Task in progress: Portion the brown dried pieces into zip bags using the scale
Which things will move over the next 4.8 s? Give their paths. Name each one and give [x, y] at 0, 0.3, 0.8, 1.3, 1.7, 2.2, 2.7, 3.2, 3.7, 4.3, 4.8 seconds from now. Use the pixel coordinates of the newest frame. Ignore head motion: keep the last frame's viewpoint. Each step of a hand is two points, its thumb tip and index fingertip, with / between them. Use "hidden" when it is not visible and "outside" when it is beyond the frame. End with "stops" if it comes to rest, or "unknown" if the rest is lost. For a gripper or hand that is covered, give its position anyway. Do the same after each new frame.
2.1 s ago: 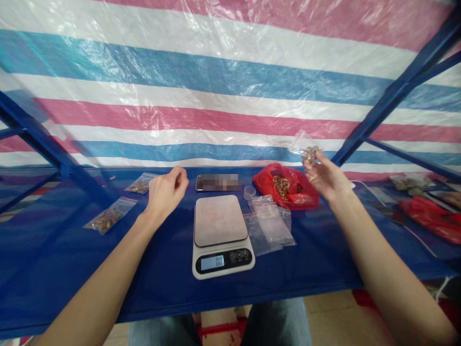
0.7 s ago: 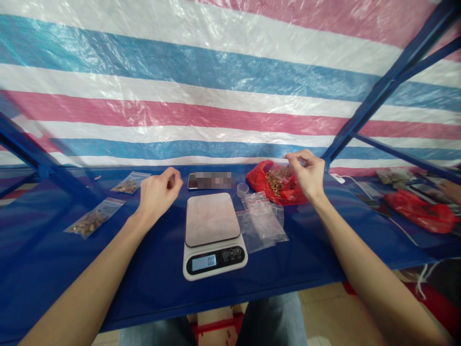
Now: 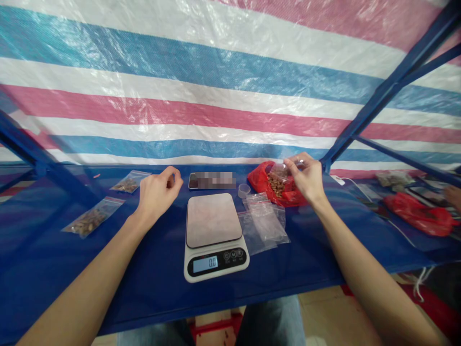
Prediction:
small clear zip bag: [281, 170] [283, 166] [281, 166] [282, 166] [284, 164] [289, 168] [286, 202] [266, 220] [267, 223] stops
right hand: [284, 158]/[288, 166] [284, 154]/[288, 162] [280, 155]/[283, 160] [281, 156]/[285, 163] [282, 157]/[285, 162] [296, 158]/[294, 160] [291, 201]/[287, 205] [282, 233]/[258, 220] [301, 240]/[299, 235] [288, 181]/[283, 176] [261, 172]/[254, 173]

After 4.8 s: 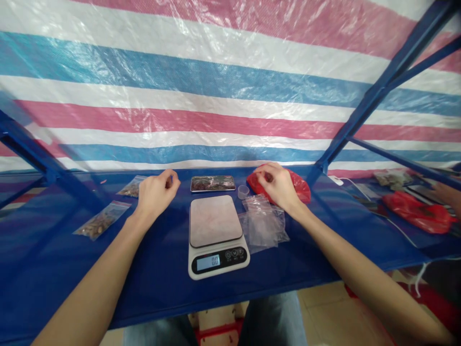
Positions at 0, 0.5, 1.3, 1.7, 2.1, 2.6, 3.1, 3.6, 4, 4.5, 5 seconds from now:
small clear zip bag of brown pieces: [102, 220] [116, 209] [215, 195] [217, 205] [220, 206] [219, 206] [221, 200] [222, 189] [208, 184] [222, 185] [229, 180]
left hand: [173, 177]/[174, 180] [119, 216]/[118, 210] [220, 188]/[225, 163] [217, 195]/[226, 173] [220, 193]/[214, 204] [226, 193]/[220, 207] [220, 198]/[219, 204] [217, 196]/[214, 206] [202, 180]/[203, 191] [214, 178]/[209, 191] [215, 179]/[204, 199]
right hand: [259, 175]/[253, 176] [264, 174]/[257, 174] [219, 188]/[222, 197] [218, 203]/[219, 209] [221, 201]/[225, 203] [216, 204]/[223, 205] [225, 195]/[228, 199] [233, 195]/[238, 188] [233, 178]/[232, 169] [230, 184]/[224, 181] [235, 173]/[235, 175]

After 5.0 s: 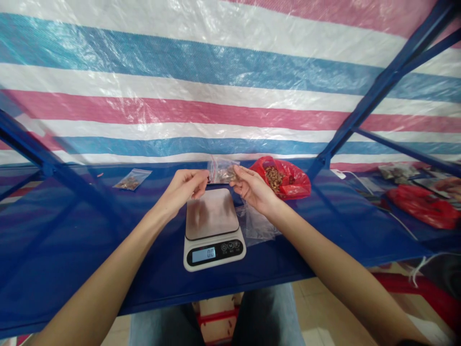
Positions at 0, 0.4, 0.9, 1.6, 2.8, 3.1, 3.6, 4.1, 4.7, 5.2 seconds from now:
small clear zip bag of brown pieces: [224, 172] [289, 150] [282, 160] [281, 160] [255, 204] [257, 215] [257, 215] hidden hidden hidden
small clear zip bag of brown pieces: [132, 180] [132, 180] [132, 180] [132, 180] [132, 180] [141, 176] [186, 172] [206, 191] [213, 188] [219, 192]
left hand: [210, 171]/[200, 193] [189, 161]/[185, 179] [187, 163]/[185, 179] [186, 163]/[182, 178] [160, 153]/[170, 166] [145, 180]/[141, 173] [180, 169]/[183, 176] [218, 188]/[214, 181] [216, 188]/[207, 173] [218, 185]/[213, 201]
right hand: [232, 165]/[232, 168] [296, 147]/[300, 155] [277, 155]/[281, 152] [277, 151]/[283, 159] [251, 229]/[241, 203] [265, 230]/[252, 187] [228, 177]/[223, 167] [227, 184]/[220, 194] [224, 191]/[225, 197] [222, 198]/[232, 200]

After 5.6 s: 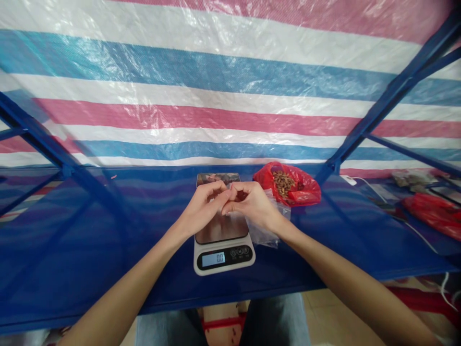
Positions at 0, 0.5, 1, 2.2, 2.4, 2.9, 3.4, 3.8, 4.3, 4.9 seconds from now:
small clear zip bag of brown pieces: [229, 200] [227, 207] [227, 197] [222, 181] [222, 181] [304, 159] [293, 167] [287, 168] [294, 156] [267, 214]
left hand: [236, 190]/[227, 204] [234, 189]/[226, 203] [226, 195]/[221, 204] [210, 174]/[206, 190] [212, 174]/[207, 191] [200, 183]/[200, 188] stops
right hand: [217, 209]/[231, 208] [215, 204]/[228, 211] [224, 194]/[232, 206] [231, 187]/[226, 187] [235, 179]/[228, 185] [312, 159]/[311, 162] [290, 161]/[297, 163] [287, 163]/[288, 166] [299, 149]/[295, 154] [279, 213]/[266, 202]

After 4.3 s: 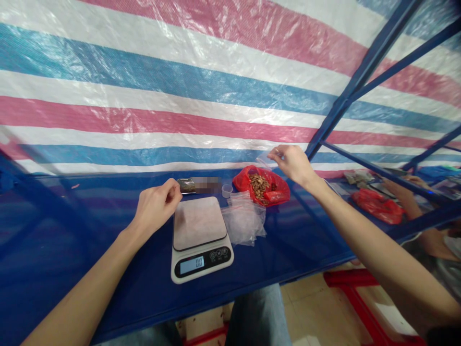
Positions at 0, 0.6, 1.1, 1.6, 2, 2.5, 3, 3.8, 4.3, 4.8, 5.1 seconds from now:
small clear zip bag of brown pieces: [267, 161] [245, 215] [244, 220] stops
left hand: [177, 190]/[176, 194] [177, 191]/[177, 195] [177, 191]/[176, 195] [174, 190]/[173, 194] [176, 191]/[173, 197] [185, 189]/[183, 198] [172, 192]/[172, 198] [178, 197]/[177, 203] stops
right hand: [270, 155]/[267, 158] [255, 213]/[244, 204] [266, 199]/[265, 203] [267, 189]/[265, 191] [252, 184]/[243, 181] [250, 176]/[248, 180] [255, 178]/[253, 181] [227, 189]/[225, 194] [231, 177]/[228, 181] [237, 190]/[237, 193] [243, 191]/[237, 197]

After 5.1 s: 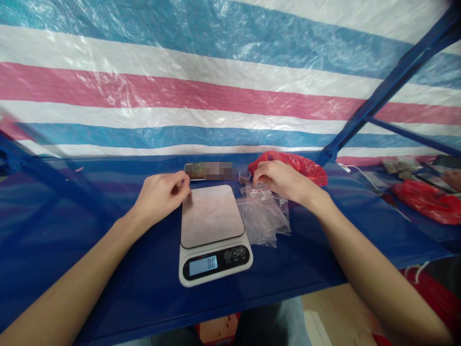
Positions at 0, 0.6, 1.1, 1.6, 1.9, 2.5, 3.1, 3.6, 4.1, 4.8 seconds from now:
right hand: [262, 179]/[255, 186] [255, 186]/[252, 189] [275, 154]/[270, 155] [275, 170]/[268, 167] [277, 159]/[270, 159] [245, 170]/[239, 171] [248, 166]/[238, 168] [226, 181]/[207, 189] [216, 184]/[213, 195] [252, 165]/[246, 167]

